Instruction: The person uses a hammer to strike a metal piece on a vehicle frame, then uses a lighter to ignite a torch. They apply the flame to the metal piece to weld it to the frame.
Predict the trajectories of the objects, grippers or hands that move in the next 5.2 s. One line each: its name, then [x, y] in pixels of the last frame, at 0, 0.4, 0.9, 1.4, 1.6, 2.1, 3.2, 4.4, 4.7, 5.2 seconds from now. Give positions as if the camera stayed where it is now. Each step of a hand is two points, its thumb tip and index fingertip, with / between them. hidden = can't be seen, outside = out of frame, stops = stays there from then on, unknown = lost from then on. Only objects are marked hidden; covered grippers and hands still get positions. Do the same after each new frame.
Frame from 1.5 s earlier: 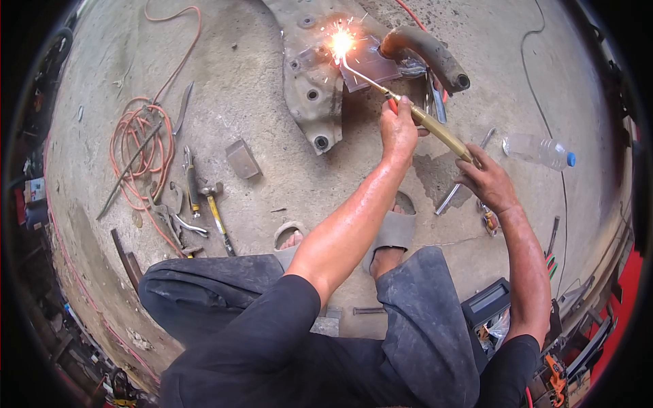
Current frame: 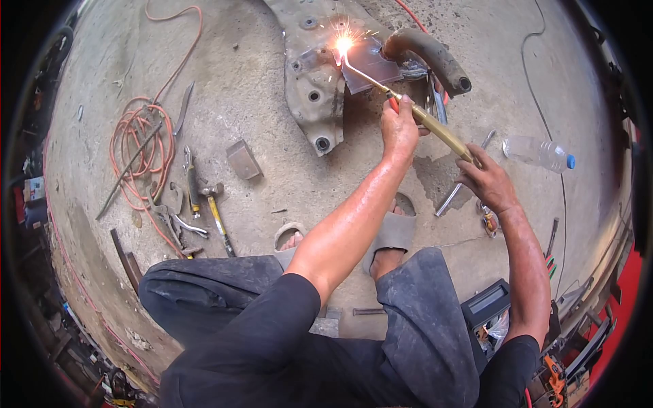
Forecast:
brass gas torch: [416, 113] [417, 113] [425, 102] [430, 169] [416, 194] [377, 142] [400, 128] [398, 124] [459, 124] [459, 194]
left hand: [404, 95]/[409, 102] [404, 95]/[409, 103] [415, 87]/[419, 94] [426, 170]/[418, 168] [396, 173]/[399, 175] [365, 122]/[372, 130] unknown
right hand: [462, 182]/[462, 164] [461, 182]/[461, 163] [464, 177]/[465, 163] [441, 269]/[450, 261] [436, 308]/[441, 295] [413, 236]/[414, 219] [431, 205]/[431, 190] [430, 201]/[430, 185] [445, 209]/[446, 202] [442, 255]/[436, 248]

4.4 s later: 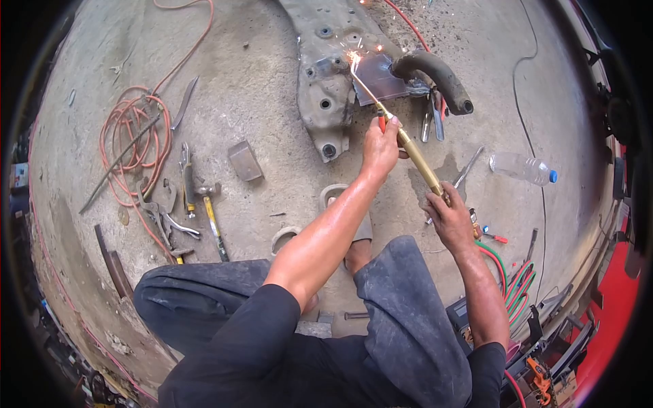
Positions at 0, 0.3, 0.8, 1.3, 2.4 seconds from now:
brass gas torch: [402, 137] [458, 141] [451, 203] [413, 225] [384, 266]
locking pliers with yellow and black grip: [188, 180] [188, 180] [188, 180] [188, 180] [276, 170]
left hand: [396, 117]/[397, 125] [460, 139]/[450, 131] [456, 207]/[448, 199] [398, 231]/[392, 224] [285, 196]/[272, 190]
right hand: [428, 208]/[429, 194] [442, 216]/[444, 209] [434, 259]/[428, 253] [428, 261]/[423, 259] [330, 204]/[342, 182]

